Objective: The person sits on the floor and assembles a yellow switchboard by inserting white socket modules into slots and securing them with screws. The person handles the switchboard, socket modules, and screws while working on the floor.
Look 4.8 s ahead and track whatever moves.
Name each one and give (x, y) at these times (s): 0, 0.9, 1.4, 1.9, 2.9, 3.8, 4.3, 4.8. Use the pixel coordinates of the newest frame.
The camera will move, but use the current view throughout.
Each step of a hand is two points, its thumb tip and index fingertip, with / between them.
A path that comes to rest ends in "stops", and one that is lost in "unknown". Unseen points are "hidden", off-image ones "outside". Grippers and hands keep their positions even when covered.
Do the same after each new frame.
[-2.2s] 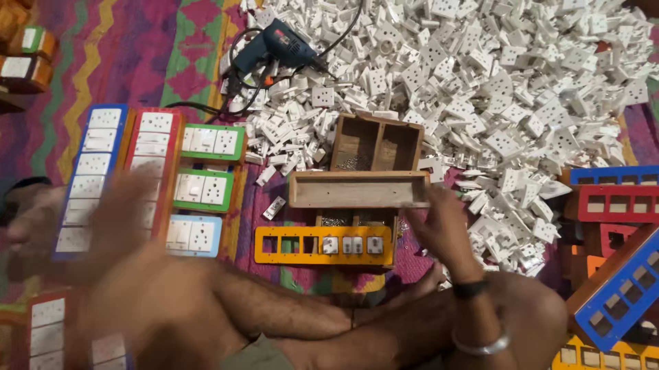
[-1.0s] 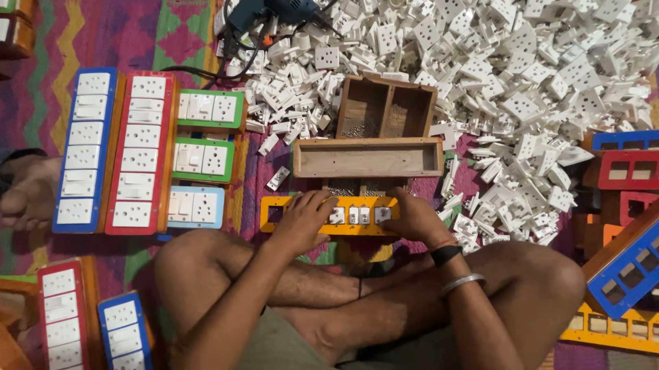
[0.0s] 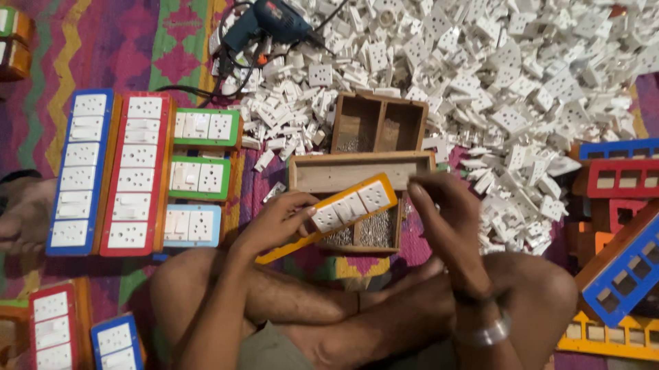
yellow switchboard plate: (321, 220) (299, 193) (307, 199) (314, 199) (324, 202) (336, 206) (305, 197) (308, 196)
left hand: (314, 211)/(320, 208) (288, 185)/(292, 184) (300, 196)/(301, 188) (309, 198)/(312, 192) (315, 201)/(316, 188) (334, 247)/(341, 202) (282, 211)/(314, 190) (285, 205)/(313, 198)
right hand: (413, 181)/(414, 172) (339, 224)/(336, 213) (337, 212)/(342, 209) (325, 199)/(320, 192) (323, 191)/(340, 200) (374, 165)/(368, 171) (368, 229)/(370, 224) (369, 227)/(368, 231)

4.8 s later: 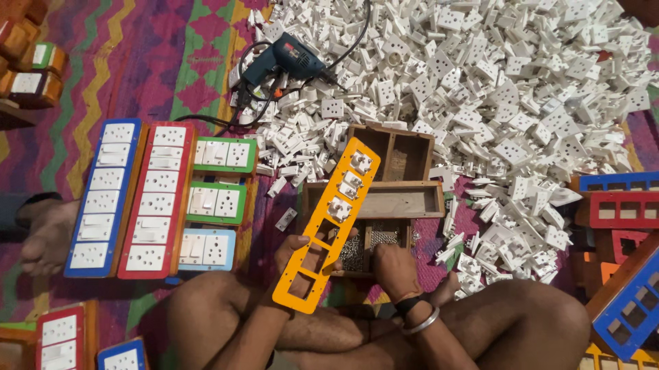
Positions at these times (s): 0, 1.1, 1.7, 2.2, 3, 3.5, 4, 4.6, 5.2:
left hand: (305, 234)/(331, 227) (319, 240)/(342, 215) (309, 240)/(341, 228) (307, 236)/(340, 221) (305, 231)/(335, 217) (312, 239)/(337, 220) (313, 238)/(340, 219) (307, 230)/(335, 223) (304, 232)/(320, 201)
right hand: (382, 254)/(381, 258) (366, 220)/(361, 221) (362, 223)/(364, 217) (362, 229)/(366, 203) (351, 247)/(345, 226) (360, 222)/(361, 218) (361, 231)/(360, 210) (352, 243)/(353, 214) (377, 254)/(379, 253)

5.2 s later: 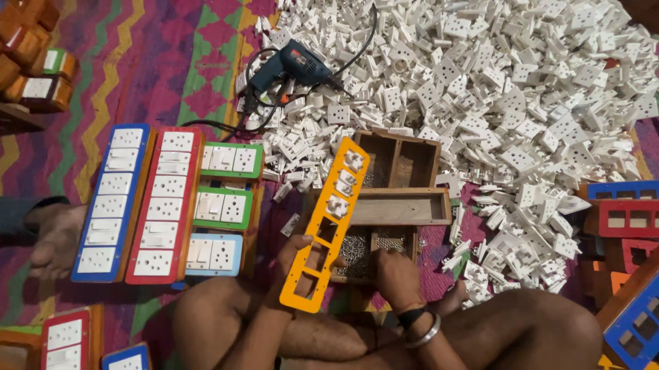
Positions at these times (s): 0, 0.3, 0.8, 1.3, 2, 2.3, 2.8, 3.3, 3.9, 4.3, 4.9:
yellow switchboard plate: (325, 224) (332, 228) (337, 235) (347, 251) (347, 252) (348, 251) (350, 252) (350, 252) (348, 251) (320, 232) (320, 237)
left hand: (307, 238)/(323, 207) (316, 239)/(338, 222) (324, 251)/(339, 216) (337, 267)/(353, 230) (338, 266)/(352, 231) (338, 267)/(354, 230) (340, 269)/(356, 231) (340, 267)/(354, 230) (338, 268)/(351, 230) (302, 251)/(317, 217) (294, 247)/(325, 236)
right hand: (380, 261)/(382, 260) (380, 260)/(384, 263) (378, 244)/(379, 238) (369, 235)/(368, 230) (365, 236)/(367, 232) (360, 238)/(365, 233) (364, 236)/(366, 230) (363, 238)/(367, 232) (387, 227)/(382, 223) (386, 263)/(389, 260) (374, 271)/(376, 259)

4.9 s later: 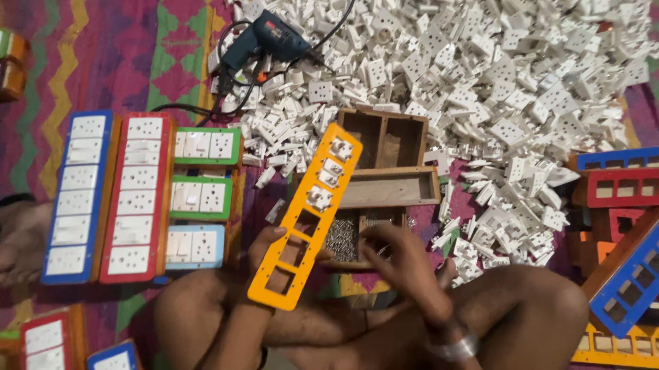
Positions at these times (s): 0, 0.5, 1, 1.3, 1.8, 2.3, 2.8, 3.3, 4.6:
yellow switchboard plate: (307, 217) (306, 199) (318, 197) (322, 198) (323, 199) (334, 205) (343, 210) (340, 209) (335, 199)
white socket module: hidden hidden hidden hidden (506, 131) (336, 219) (339, 223) (337, 222) (332, 215)
left hand: (280, 228)/(312, 215) (280, 229)/(301, 186) (300, 226)/(308, 180) (305, 226)/(312, 183) (306, 230)/(310, 182) (313, 232)/(327, 191) (319, 231)/(331, 194) (320, 231)/(328, 194) (318, 216)/(333, 212)
right hand: (364, 249)/(365, 237) (404, 298)/(388, 283) (534, 170)/(534, 170) (532, 167)/(544, 161) (498, 138)/(495, 132) (352, 222)/(344, 213) (353, 226)/(346, 210) (360, 223)/(351, 213) (342, 251)/(342, 235)

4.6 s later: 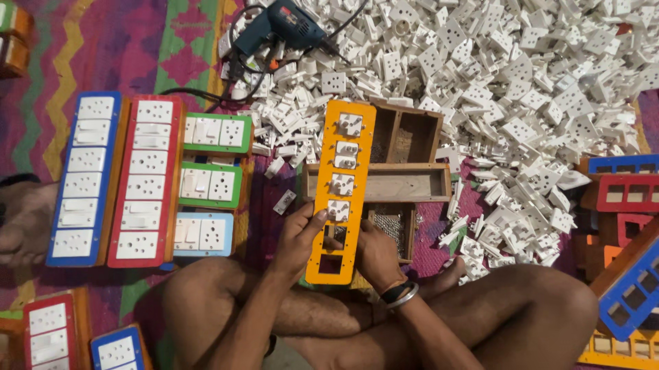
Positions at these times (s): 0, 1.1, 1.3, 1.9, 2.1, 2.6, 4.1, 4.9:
yellow switchboard plate: (341, 195) (341, 202) (343, 204) (346, 208) (346, 209) (347, 208) (340, 201) (342, 203)
left hand: (324, 212)/(339, 208) (323, 215)/(339, 214) (327, 215)/(341, 215) (327, 220)/(342, 216) (328, 219)/(342, 217) (326, 219)/(341, 217) (338, 231)/(337, 209) (339, 232)/(338, 213)
right hand: (345, 247)/(346, 231) (364, 222)/(357, 216) (362, 222)/(356, 220) (360, 225)/(354, 221) (361, 228)/(355, 223) (362, 227)/(354, 223) (380, 242)/(378, 244) (370, 226)/(370, 228)

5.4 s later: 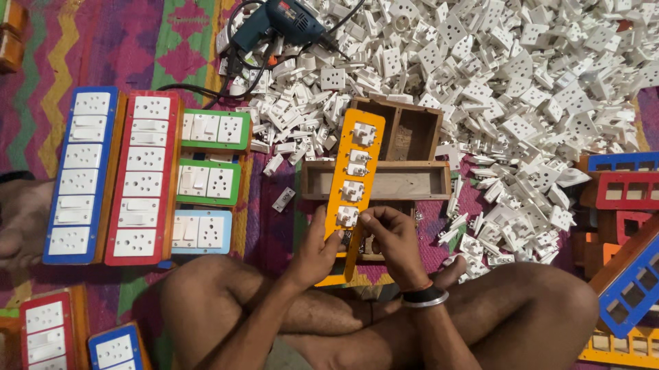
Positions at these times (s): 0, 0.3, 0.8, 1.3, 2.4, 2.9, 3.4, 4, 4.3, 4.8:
yellow switchboard plate: (349, 201) (345, 201) (346, 204) (340, 206) (344, 205) (330, 200) (332, 204) (333, 196) (320, 191) (327, 186)
white socket module: (347, 217) (344, 215) (345, 216) (340, 214) (343, 216) (330, 207) (333, 210) (332, 206) (320, 202) (328, 197)
left hand: (342, 230)/(341, 209) (344, 229)/(343, 215) (344, 232)/(345, 213) (340, 228)/(340, 206) (338, 235)/(341, 212) (330, 224)/(330, 201) (334, 222)/(335, 199) (331, 224)/(332, 198) (319, 220)/(318, 193) (325, 211)/(327, 190)
right hand: (365, 216)/(361, 218) (362, 215)/(362, 212) (360, 220)/(360, 212) (359, 230)/(359, 221) (358, 224)/(356, 208) (349, 242)/(350, 210) (350, 245)/(357, 211) (359, 232)/(355, 231) (407, 233)/(410, 234) (455, 201)/(463, 200)

